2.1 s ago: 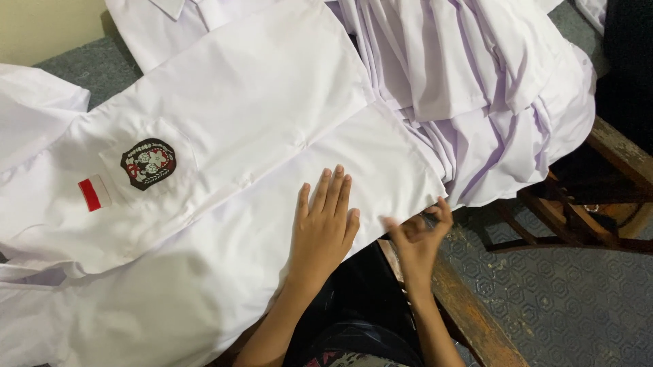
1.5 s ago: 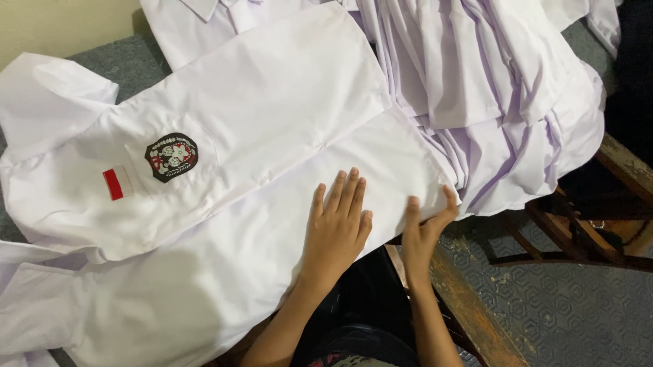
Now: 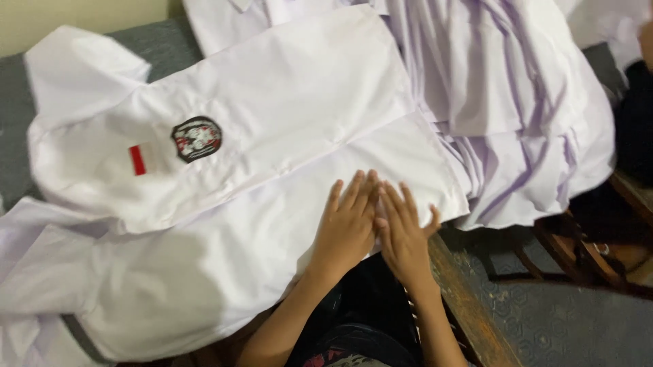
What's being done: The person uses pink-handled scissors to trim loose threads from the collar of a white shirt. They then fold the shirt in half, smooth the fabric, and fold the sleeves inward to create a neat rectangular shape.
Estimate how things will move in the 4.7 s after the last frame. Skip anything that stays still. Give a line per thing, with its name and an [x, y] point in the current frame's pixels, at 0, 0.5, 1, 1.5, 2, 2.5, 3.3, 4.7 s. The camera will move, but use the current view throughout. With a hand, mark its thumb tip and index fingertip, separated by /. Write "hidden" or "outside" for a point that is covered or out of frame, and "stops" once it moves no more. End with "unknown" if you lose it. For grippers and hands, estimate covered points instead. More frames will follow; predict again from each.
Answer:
white shirt with embroidered badge: [250, 178] [255, 183] [249, 185] [245, 187] [244, 190] [238, 192] [243, 188] [248, 187]
left hand: [378, 220]/[380, 186] [254, 258]/[244, 224] [150, 289]/[121, 264] [147, 292]/[121, 265] [122, 306]/[106, 277] [80, 309]/[61, 302] [68, 307]/[59, 311] [76, 306]/[65, 308]
right hand: [379, 217]/[383, 187] [278, 233]/[266, 202] [292, 254]/[275, 233] [307, 245]/[292, 216] [276, 302]/[256, 279] [220, 328]/[211, 314] [166, 359]/[133, 341] outside

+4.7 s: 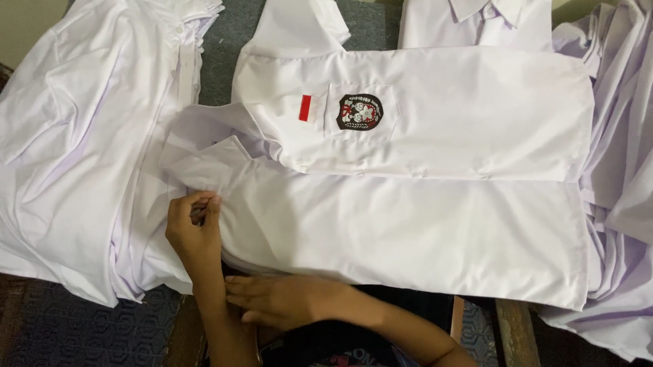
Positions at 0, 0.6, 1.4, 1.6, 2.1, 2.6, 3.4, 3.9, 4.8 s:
left hand: [216, 197]/[209, 195] [216, 196]/[209, 195] [276, 177]/[269, 166] [370, 127]/[368, 104] [438, 99]/[432, 62] [430, 96]/[433, 62] stops
right hand: [249, 313]/[226, 293] [298, 305]/[278, 281] [357, 219]/[345, 202] [374, 151]/[367, 116] [439, 103]/[446, 66] [516, 80]/[516, 55] [456, 113]/[471, 76] [516, 89]/[515, 91] [484, 97]/[488, 101]

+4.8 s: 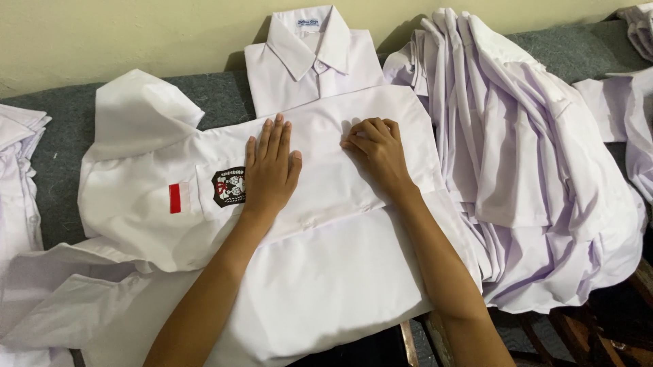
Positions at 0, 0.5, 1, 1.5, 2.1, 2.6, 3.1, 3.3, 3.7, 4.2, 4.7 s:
white shirt with embroidered badge: [267, 234] [268, 236] [270, 236] [271, 236] [272, 236] [280, 234] stops
left hand: [297, 153]/[289, 124] [298, 153]/[290, 122] [298, 154]/[289, 124] [298, 153]/[290, 123] [271, 163]/[264, 133] [164, 188]/[123, 174] [175, 141]/[132, 126] [183, 155]/[134, 142] [184, 152]/[130, 140] [190, 160]/[146, 148] [185, 158]/[142, 146]
right hand: [342, 142]/[347, 144] [444, 103]/[450, 106] [345, 161]/[345, 128] [420, 149]/[429, 110] [274, 150]/[275, 120] [279, 146]/[279, 120] [236, 120]/[227, 108] [196, 98]/[203, 95] [172, 62]/[191, 72] [119, 134]/[112, 127] [118, 113]/[101, 102]

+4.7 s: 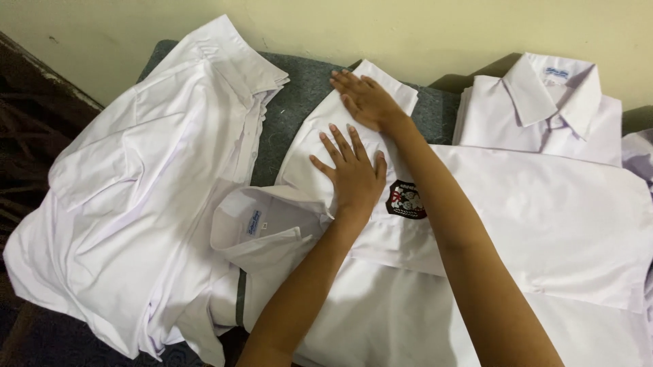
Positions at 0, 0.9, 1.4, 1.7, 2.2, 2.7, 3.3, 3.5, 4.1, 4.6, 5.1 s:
white shirt with embroidered badge: [426, 265] [428, 268] [426, 264] [428, 267] [431, 266] [440, 283] [435, 282] [431, 281] [431, 271] [435, 277] [430, 277]
left hand: [379, 155]/[350, 130] [379, 155]/[345, 131] [371, 158]/[348, 131] [381, 154]/[349, 130] [385, 154]/[361, 128] [422, 285]/[428, 273] [310, 253]/[303, 217] [311, 250]/[304, 222] [299, 221]/[296, 212] [317, 237]/[323, 235] [314, 246]/[329, 241]
right hand: [341, 95]/[330, 80] [359, 106]/[350, 90] [370, 151]/[363, 121] [422, 264]/[413, 230] [593, 319]/[602, 282] [424, 310]/[430, 301] [394, 273]/[388, 253] [482, 286]/[480, 277] [488, 292]/[490, 292] outside [391, 366]/[379, 348]

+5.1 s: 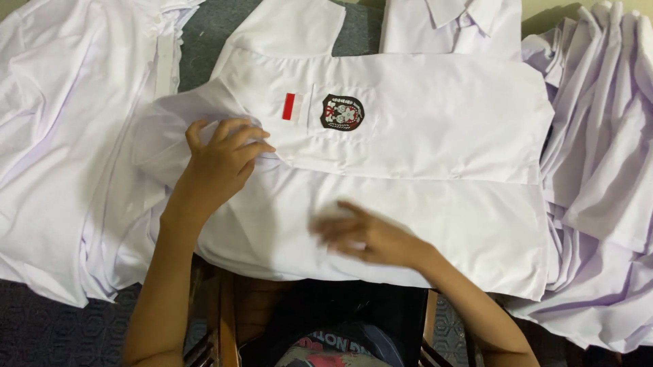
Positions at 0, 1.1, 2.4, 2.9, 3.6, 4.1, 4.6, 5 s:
left hand: [250, 158]/[265, 152] [240, 161]/[226, 143] [237, 147]/[219, 161] [237, 149]/[221, 160] [202, 143]/[196, 149] [205, 143]/[198, 147] [203, 138]/[213, 137] [205, 142]/[213, 145]
right hand: [330, 248]/[320, 237] [250, 133]/[250, 129] [243, 147]/[246, 151] [242, 160]/[252, 159] [240, 162]/[254, 155] [246, 160]/[259, 157] [248, 157]/[252, 151] [248, 159]/[254, 154]

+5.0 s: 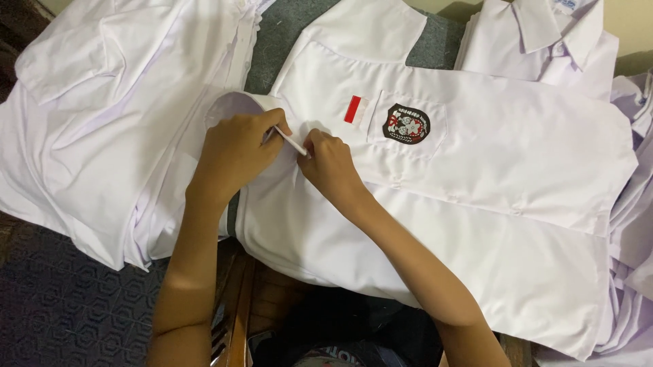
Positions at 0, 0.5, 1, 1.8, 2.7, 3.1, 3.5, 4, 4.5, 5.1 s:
white shirt with embroidered badge: [408, 192] [411, 192] [408, 191] [416, 192] [417, 189] [417, 190] [418, 190] [422, 191] [416, 191] [416, 191]
left hand: [275, 134]/[281, 138] [281, 143]/[294, 144] [284, 142]/[302, 131] [285, 144]/[304, 124] [283, 139]/[294, 127] [284, 134]/[288, 138] [252, 130]/[271, 123] [302, 141]/[313, 134] [287, 153]/[283, 152] [294, 151]/[282, 150]
right hand: [303, 156]/[309, 152] [314, 163]/[312, 154] [308, 161]/[309, 155] [302, 161]/[312, 156] [306, 157]/[313, 159] [311, 161]/[308, 165] [310, 152]/[304, 138] [302, 152]/[302, 147] [303, 153]/[301, 147] [298, 150]/[302, 146]

